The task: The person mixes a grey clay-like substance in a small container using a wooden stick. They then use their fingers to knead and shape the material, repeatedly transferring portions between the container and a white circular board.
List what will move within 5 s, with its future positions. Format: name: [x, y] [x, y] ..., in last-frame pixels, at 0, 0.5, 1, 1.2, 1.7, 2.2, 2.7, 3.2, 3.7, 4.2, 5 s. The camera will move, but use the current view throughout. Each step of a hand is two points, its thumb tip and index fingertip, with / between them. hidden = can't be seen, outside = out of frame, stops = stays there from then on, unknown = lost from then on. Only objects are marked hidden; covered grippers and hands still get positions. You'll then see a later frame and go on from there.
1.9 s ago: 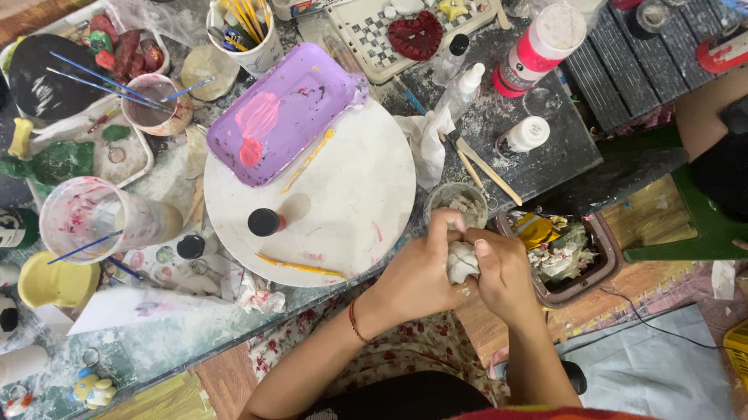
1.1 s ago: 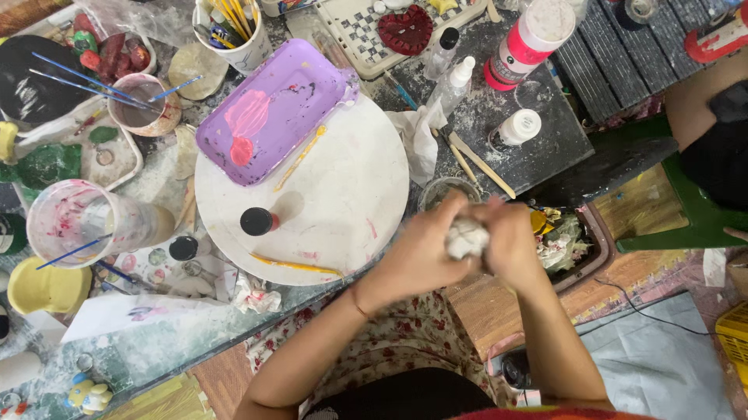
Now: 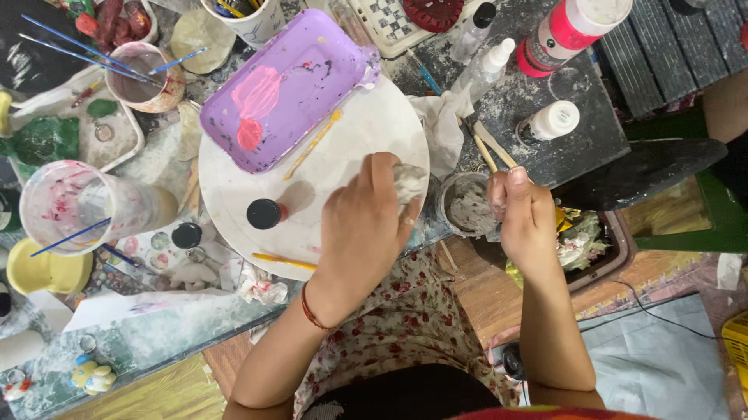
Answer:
lump of pale grey clay: [408, 186] [382, 178] stops
left hand: [416, 199]/[393, 169] [489, 235]/[491, 192] [472, 217]/[468, 200] [446, 225]/[450, 210] [453, 247]/[455, 239] [451, 248]/[455, 238] [445, 245]/[449, 231] stops
right hand: [520, 172]/[503, 211] [530, 173]/[489, 199] [505, 177]/[492, 207] [467, 214]/[473, 215] [490, 208]/[477, 208] [490, 209]/[494, 203] [487, 200]/[496, 209] [485, 214]/[491, 212] [481, 218]/[491, 211] [503, 214]/[507, 217] [475, 204]/[485, 207]

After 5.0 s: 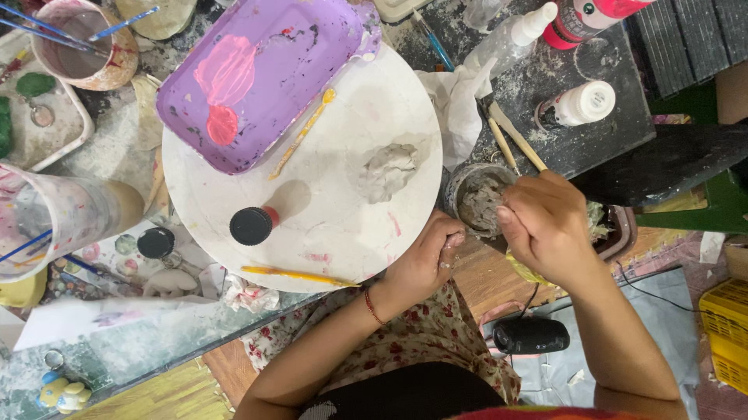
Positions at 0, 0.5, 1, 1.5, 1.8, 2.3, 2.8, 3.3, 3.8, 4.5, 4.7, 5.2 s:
right hand: [497, 205]/[508, 208] [509, 212]/[518, 214] [500, 208]/[519, 220] [507, 206]/[524, 214] [508, 209]/[519, 211] [496, 203]/[520, 211] [504, 207]/[521, 216] [499, 203]/[514, 204] [486, 207]/[512, 219] [486, 218]/[503, 211] [491, 216]/[503, 210] [498, 214]/[502, 204]

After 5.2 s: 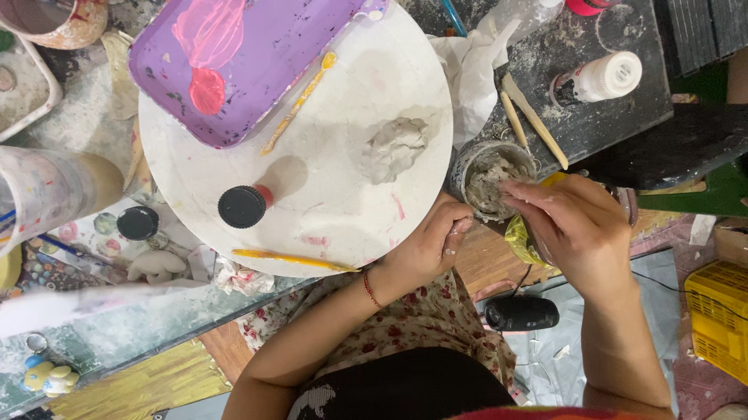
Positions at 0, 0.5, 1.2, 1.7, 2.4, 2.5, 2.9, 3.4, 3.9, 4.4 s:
short clay-coated wooden stirring stick: [499, 188] hidden hidden [520, 205] [518, 196] [517, 195] [509, 193] [507, 191] [521, 194] [512, 188]
left hand: [465, 226]/[468, 213] [456, 229]/[460, 222] [482, 218]/[476, 237] [457, 224]/[453, 231] stops
right hand: [509, 198]/[515, 187] [495, 208]/[520, 194] [496, 223]/[513, 215] [518, 203]/[534, 204] [521, 196]/[532, 202] [521, 194]/[532, 197] [512, 197]/[523, 197] [515, 192]/[523, 191] [527, 186]/[538, 204] [520, 188]/[528, 191]

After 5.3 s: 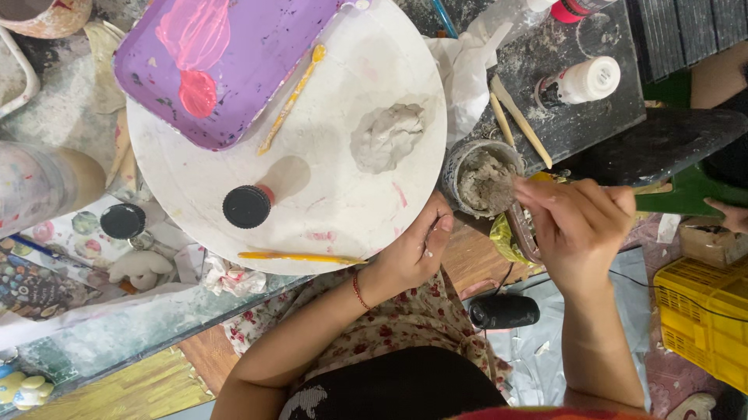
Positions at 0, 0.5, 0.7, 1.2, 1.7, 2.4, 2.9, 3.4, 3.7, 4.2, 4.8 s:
lump of pale grey clay: [388, 138] [388, 138] [388, 138] [388, 138] [388, 138] [388, 138] [388, 138] [392, 145] [424, 172] [481, 216] [493, 204]
left hand: [450, 221]/[447, 225] [452, 220]/[448, 225] [452, 221]/[446, 225] [452, 222]/[447, 225] [450, 225]/[447, 224] [453, 222]/[447, 226] [464, 254]/[462, 245] [397, 211]/[356, 158] [416, 211]/[402, 143] [464, 230]/[481, 206] [501, 227]/[493, 185]
right hand: [522, 190]/[521, 188] [495, 198]/[514, 200] [494, 189]/[515, 202] [502, 184]/[515, 195] [521, 179]/[519, 176] [512, 187]/[519, 181] [506, 167]/[500, 141] [401, 173]/[408, 115] [434, 206]/[450, 165] [508, 201]/[512, 216] [530, 176]/[522, 204]

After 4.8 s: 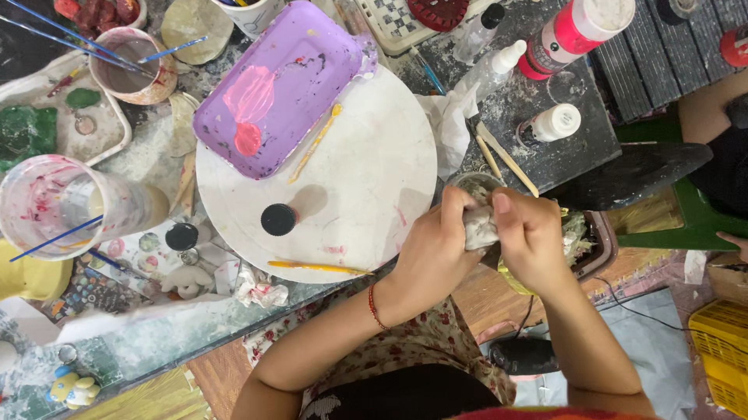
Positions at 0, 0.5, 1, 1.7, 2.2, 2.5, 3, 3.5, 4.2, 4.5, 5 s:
lump of pale grey clay: [479, 226] [484, 212] [488, 223] [496, 211] [503, 202] [489, 209] [508, 198] [494, 206] [492, 202] stops
left hand: [481, 242]/[467, 204] [484, 242]/[472, 166] [507, 232]/[485, 204] [511, 178]/[506, 183] [505, 185]/[498, 174] [481, 193]/[496, 180] [512, 219]/[496, 193] [497, 199]/[492, 196] [484, 202]/[506, 177] [488, 207]/[506, 183] [488, 210]/[501, 180]
right hand: [498, 196]/[500, 223] [503, 202]/[510, 184] [523, 195]/[510, 197] [531, 188]/[514, 193] [550, 189]/[532, 170] [475, 231]/[506, 186] [515, 207]/[529, 190] [490, 220]/[509, 206] [490, 226]/[514, 209] [491, 212]/[508, 207] [488, 207]/[503, 194]

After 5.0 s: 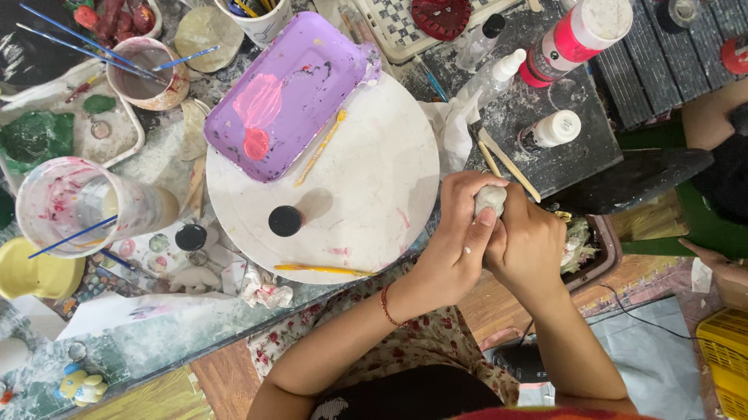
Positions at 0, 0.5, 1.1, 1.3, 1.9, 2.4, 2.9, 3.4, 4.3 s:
lump of pale grey clay: [490, 203] [490, 205] [463, 192] [447, 194] [429, 195] [425, 192] [420, 190] stops
short clay-coated wooden stirring stick: hidden hidden [493, 196] [488, 195] [470, 199] [479, 196] [471, 202] [470, 202] [481, 206]
left hand: [487, 210]/[500, 182] [491, 216]/[498, 183] [454, 198]/[466, 169] [437, 201]/[451, 171] [415, 197]/[432, 173] [406, 192]/[428, 168] [402, 191]/[422, 165] stops
right hand: [488, 209]/[503, 196] [492, 207]/[499, 195] [503, 200]/[509, 198] [499, 204]/[500, 200] [484, 207]/[481, 202] [484, 192]/[489, 194] [476, 206]/[482, 199] [485, 208]/[484, 198] [485, 215]/[503, 207]

